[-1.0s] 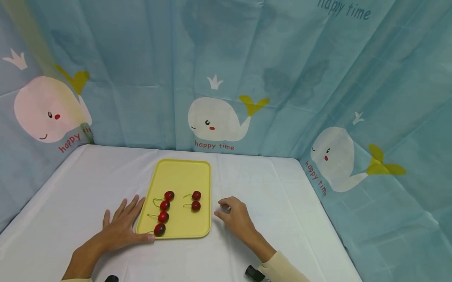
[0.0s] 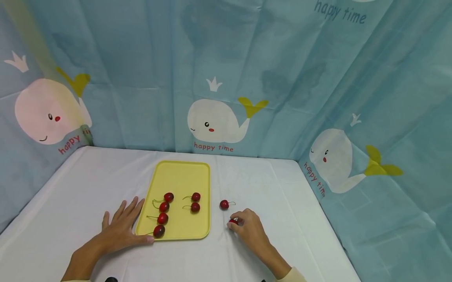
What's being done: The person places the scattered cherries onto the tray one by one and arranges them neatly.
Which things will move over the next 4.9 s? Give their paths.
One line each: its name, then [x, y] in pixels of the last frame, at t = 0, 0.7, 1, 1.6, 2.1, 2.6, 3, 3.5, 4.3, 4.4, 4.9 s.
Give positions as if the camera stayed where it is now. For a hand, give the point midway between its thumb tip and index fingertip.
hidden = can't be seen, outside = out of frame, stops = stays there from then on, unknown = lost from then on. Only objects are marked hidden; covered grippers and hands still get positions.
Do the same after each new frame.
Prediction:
red cherry with green stem: [234, 222] [238, 223] [236, 221] [225, 219] [210, 218] [200, 218] [196, 218] stops
right hand: [224, 225] [228, 226] [227, 225] [217, 223] [202, 221] [191, 221] [188, 221] [187, 222] [187, 222] [188, 222] [198, 215]

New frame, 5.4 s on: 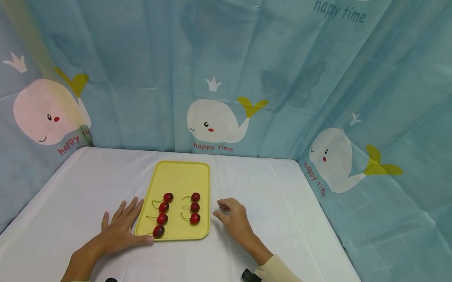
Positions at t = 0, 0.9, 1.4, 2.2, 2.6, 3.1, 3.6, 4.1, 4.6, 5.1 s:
red cherry with green stem: [224, 207] [224, 205] [223, 207] [228, 209] [229, 209] [229, 209] [223, 208] [213, 212] [203, 218] [195, 226]
right hand: [210, 210] [217, 205] [213, 209] [218, 213] [220, 211] [221, 211] [217, 211] [207, 215] [195, 222] [187, 229]

